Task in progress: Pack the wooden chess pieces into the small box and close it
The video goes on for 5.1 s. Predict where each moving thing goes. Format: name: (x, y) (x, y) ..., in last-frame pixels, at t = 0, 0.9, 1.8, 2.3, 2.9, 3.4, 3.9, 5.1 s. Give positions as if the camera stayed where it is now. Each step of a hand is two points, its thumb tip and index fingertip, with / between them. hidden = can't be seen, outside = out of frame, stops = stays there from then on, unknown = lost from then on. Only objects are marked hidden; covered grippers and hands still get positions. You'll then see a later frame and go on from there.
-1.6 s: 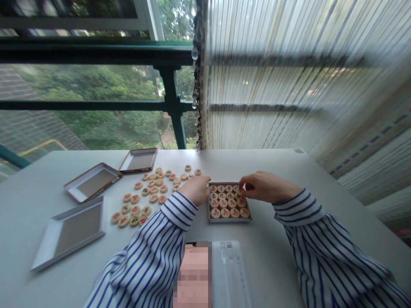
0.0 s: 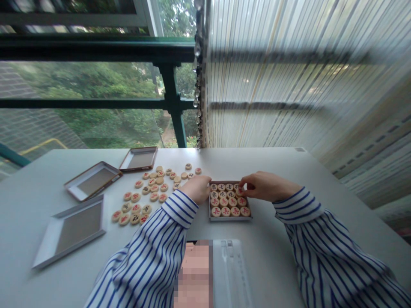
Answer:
left hand: (211, 188)/(212, 185) (211, 188)/(212, 184) (211, 187)/(212, 185) (211, 188)/(212, 185) (210, 187)/(212, 184) (211, 188)/(212, 184) (201, 169)/(202, 172) (176, 172)/(177, 172)
right hand: (242, 193)/(240, 191) (242, 194)/(239, 192) (242, 193)/(239, 191) (242, 193)/(238, 192) (242, 193)/(238, 192) (242, 193)/(238, 190) (243, 176)/(240, 177) (238, 170)/(233, 171)

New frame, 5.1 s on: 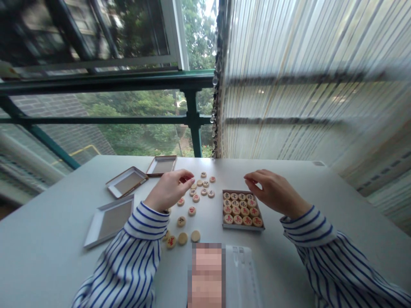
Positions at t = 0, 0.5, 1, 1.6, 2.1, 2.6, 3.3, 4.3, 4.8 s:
round wooden chess piece: (192, 210) (191, 210) (191, 210) (192, 209) (191, 204) (191, 200) (195, 189) (224, 185) (230, 187)
left hand: (194, 180)/(195, 180) (193, 206)/(194, 198) (194, 211)/(195, 201) (194, 212)/(194, 208) (193, 209)/(193, 205) (192, 204)/(193, 198) (198, 192)/(198, 185) (228, 188)/(228, 185) (229, 187)/(235, 186)
right hand: (250, 181)/(245, 182) (237, 183)/(233, 182) (224, 192)/(221, 191) (225, 193)/(222, 191) (227, 192)/(223, 189) (229, 190)/(225, 187) (233, 187)/(228, 183) (238, 184)/(234, 180) (237, 191)/(233, 188)

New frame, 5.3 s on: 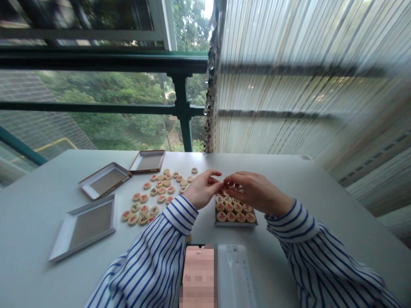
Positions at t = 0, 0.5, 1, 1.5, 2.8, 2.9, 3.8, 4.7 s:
round wooden chess piece: (225, 185) (227, 187) (236, 190) (237, 196) stops
left hand: (223, 184)/(223, 176) (223, 183)/(225, 178) (217, 184)/(218, 178) (217, 188)/(217, 182) stops
right hand: (229, 190)/(225, 186) (230, 191)/(228, 188) (236, 193)/(236, 190) (236, 196)/(238, 195) (240, 197)/(235, 196) stops

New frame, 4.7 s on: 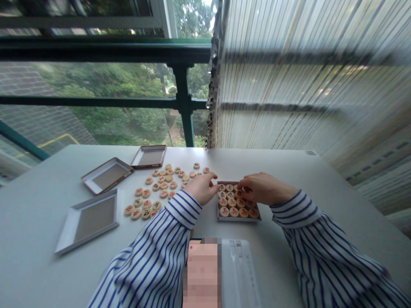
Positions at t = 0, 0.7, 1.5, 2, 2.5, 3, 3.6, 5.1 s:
round wooden chess piece: hidden (188, 191) (188, 187) (194, 178) (210, 172) (223, 176) (224, 178) (230, 191)
left hand: (220, 185)/(218, 179) (187, 170)/(187, 171) (190, 194)/(193, 186) (197, 182)/(197, 180) (215, 177)/(212, 171) (230, 182)/(225, 174) (226, 176)/(225, 174) (218, 183)/(220, 180)
right hand: (242, 194)/(240, 193) (240, 176)/(235, 174) (225, 186)/(220, 185) (227, 184)/(222, 182) (230, 178)/(225, 176) (229, 176)/(224, 175) (230, 178)/(223, 177) (231, 193)/(229, 192)

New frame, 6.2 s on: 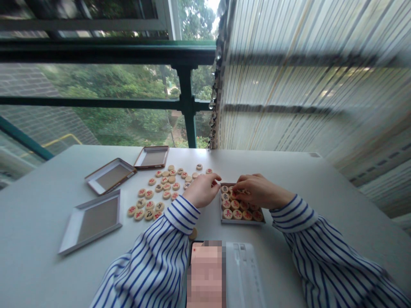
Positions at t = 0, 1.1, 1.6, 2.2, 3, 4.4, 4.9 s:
left hand: (220, 184)/(223, 181) (220, 185)/(222, 182) (220, 185)/(222, 182) (212, 175)/(212, 171) (191, 160)/(190, 155) (176, 199)/(178, 190) (176, 199)/(177, 192)
right hand: (236, 196)/(232, 194) (237, 196)/(233, 196) (237, 196)/(233, 195) (241, 179)/(240, 181) (241, 174)/(236, 172) (200, 195)/(196, 192) (205, 194)/(200, 191)

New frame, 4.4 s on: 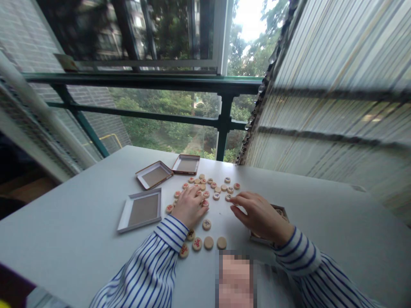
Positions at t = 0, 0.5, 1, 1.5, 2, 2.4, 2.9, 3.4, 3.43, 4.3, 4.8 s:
round wooden chess piece: hidden (204, 203) (208, 199) (217, 198) (239, 191) (251, 189) (254, 194) (256, 192) (256, 192) (258, 202) (256, 209)
left hand: (207, 207)/(208, 198) (206, 207)/(207, 200) (209, 202)/(209, 195) (218, 203)/(215, 195) (245, 197)/(243, 187) (261, 195)/(255, 189) (256, 189)/(253, 191) (256, 188)/(255, 190) (256, 188)/(254, 190) (247, 199)/(248, 194) (248, 206)/(249, 200)
right hand: (234, 207)/(228, 203) (238, 207)/(232, 203) (242, 204)/(237, 199) (256, 197)/(249, 190) (270, 193)/(263, 185) (274, 192)/(266, 183) (266, 196)/(259, 190) (260, 195)/(256, 192) (261, 195)/(256, 192) (260, 205)/(257, 206) (259, 211)/(258, 211)

